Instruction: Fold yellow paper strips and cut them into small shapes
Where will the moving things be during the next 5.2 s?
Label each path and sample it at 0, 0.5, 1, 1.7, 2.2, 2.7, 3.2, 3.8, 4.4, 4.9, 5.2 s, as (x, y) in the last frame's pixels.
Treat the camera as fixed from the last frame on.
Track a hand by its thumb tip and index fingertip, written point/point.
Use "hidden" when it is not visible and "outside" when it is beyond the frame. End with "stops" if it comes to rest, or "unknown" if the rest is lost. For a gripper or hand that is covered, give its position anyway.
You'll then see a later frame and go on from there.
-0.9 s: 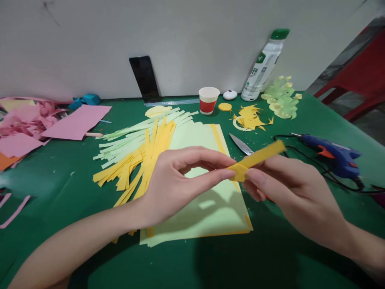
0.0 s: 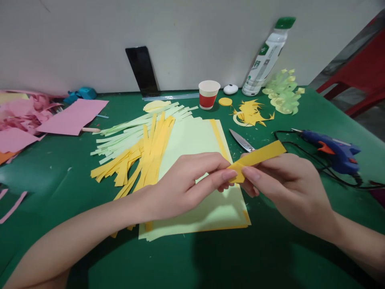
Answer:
yellow paper strip folded into a pentagon: (253, 161) (249, 162) (264, 160) (263, 160) (263, 159) (264, 161) (264, 162) (263, 159) (262, 165) (256, 161) (257, 157)
left hand: (235, 172)/(229, 192) (240, 182)/(225, 196) (236, 171)/(234, 178) (242, 180)/(237, 169) (236, 177)/(240, 171) (241, 183)/(240, 172) (240, 185)/(235, 174) (251, 188)/(233, 182) (237, 173)/(240, 183) (236, 175)/(237, 180) (239, 176)/(241, 182)
right hand: (242, 166)/(257, 196) (240, 165)/(256, 196) (245, 166)/(255, 197) (243, 165)/(243, 193) (244, 166)/(244, 195) (245, 167)/(243, 198) (243, 169)/(248, 200) (245, 164)/(253, 193) (239, 174)/(233, 187) (235, 171)/(255, 197) (237, 169)/(256, 195)

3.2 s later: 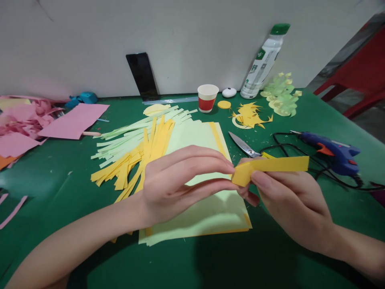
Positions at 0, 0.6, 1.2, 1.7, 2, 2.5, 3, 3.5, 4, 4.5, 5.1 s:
yellow paper strip folded into a pentagon: (261, 165) (260, 163) (260, 169) (254, 165) (255, 160) (233, 167) (229, 176) (228, 173) (243, 154) (257, 179) (248, 169)
left hand: (239, 189)/(233, 178) (249, 192)/(232, 186) (235, 176)/(238, 187) (235, 179)/(235, 183) (238, 179)/(240, 185) (236, 178)/(233, 183) (236, 186)/(232, 187) (235, 177)/(228, 183) (233, 170)/(234, 162) (241, 191)/(252, 178) (233, 175)/(244, 182)
right hand: (242, 172)/(247, 203) (244, 168)/(252, 197) (238, 177)/(232, 191) (234, 175)/(254, 201) (235, 172)/(255, 198) (233, 179)/(246, 195) (241, 179)/(245, 195) (234, 180)/(249, 195) (232, 169)/(255, 192) (239, 182)/(253, 202) (235, 175)/(245, 201)

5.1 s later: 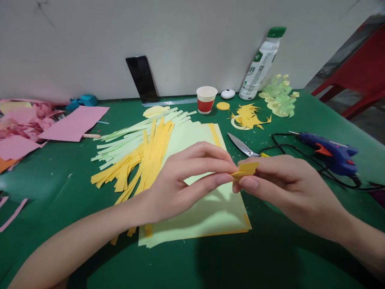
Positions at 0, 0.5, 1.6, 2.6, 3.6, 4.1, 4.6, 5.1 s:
yellow paper strip folded into a pentagon: (245, 170) (232, 175) (246, 191) (213, 192) (205, 188) (208, 184) (210, 187) (209, 188)
left hand: (230, 177)/(241, 183) (231, 177)/(235, 185) (240, 190)/(238, 192) (212, 185)/(206, 198) (208, 192)/(204, 193) (203, 182)/(207, 190) (206, 191)/(207, 192) (204, 187)/(206, 192)
right hand: (232, 177)/(243, 202) (225, 184)/(244, 208) (239, 189)/(274, 206) (212, 189)/(234, 202) (206, 192)/(204, 187) (207, 192)/(209, 183) (207, 193)/(211, 186) (206, 196)/(208, 187)

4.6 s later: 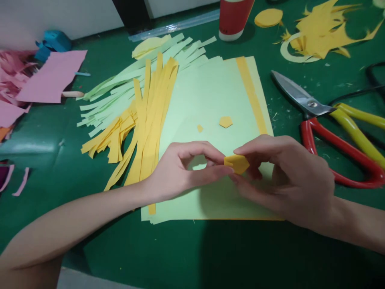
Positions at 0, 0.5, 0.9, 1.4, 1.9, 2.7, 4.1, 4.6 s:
yellow paper strip folded into a pentagon: (237, 164) (236, 165) (239, 166) (242, 169) (243, 171) (244, 171) (235, 165) (232, 164)
left hand: (230, 171)/(231, 172) (226, 164)/(229, 171) (227, 166)/(232, 170) (228, 171)/(231, 175) (231, 173)/(228, 179) (228, 170)/(236, 174) (231, 166)/(225, 172) (232, 165)/(222, 177)
right hand: (229, 172)/(241, 164) (228, 176)/(233, 164) (227, 175)/(233, 171) (232, 176)/(237, 173) (234, 175)/(233, 172) (231, 175)/(236, 170) (231, 174)/(234, 167) (232, 171)/(231, 163)

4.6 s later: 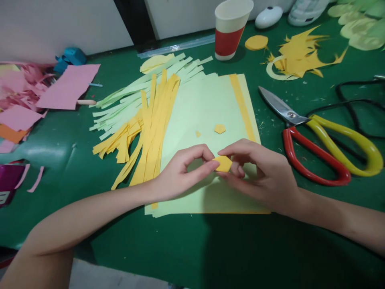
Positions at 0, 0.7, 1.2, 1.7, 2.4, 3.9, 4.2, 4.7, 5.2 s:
yellow paper strip folded into a pentagon: (223, 164) (224, 165) (224, 164) (222, 178) (223, 157) (228, 122) stops
long yellow paper strip: hidden hidden hidden hidden hidden (200, 146) (216, 148) (288, 186) (240, 110)
left hand: (222, 163)/(214, 173) (221, 163)/(216, 175) (221, 166)/(220, 176) (221, 174)/(217, 187) (220, 156)/(198, 179) (221, 23)/(212, 30) unknown
right hand: (222, 169)/(220, 161) (221, 171)/(223, 162) (218, 172)/(230, 163) (223, 178)/(233, 191) (224, 153)/(225, 164) unknown

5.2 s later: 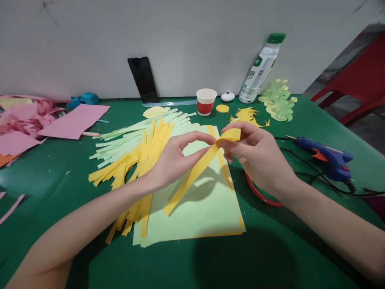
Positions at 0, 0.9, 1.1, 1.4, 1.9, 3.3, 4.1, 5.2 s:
long yellow paper strip: (208, 157) (215, 138) (207, 143) (204, 139) (212, 143) (228, 155) stops
left hand: (213, 146)/(217, 147) (216, 149)/(213, 150) (217, 147)/(205, 156) (211, 138)/(210, 155) (214, 149)/(216, 165) (215, 151)/(227, 144) (223, 153)/(222, 148) (218, 151)/(221, 148)
right hand: (217, 142)/(224, 135) (211, 153)/(216, 159) (209, 158)/(216, 168) (224, 140)/(227, 164) (212, 155)/(214, 152) (217, 149)/(222, 154) (216, 154)/(225, 154) (227, 158)/(235, 163)

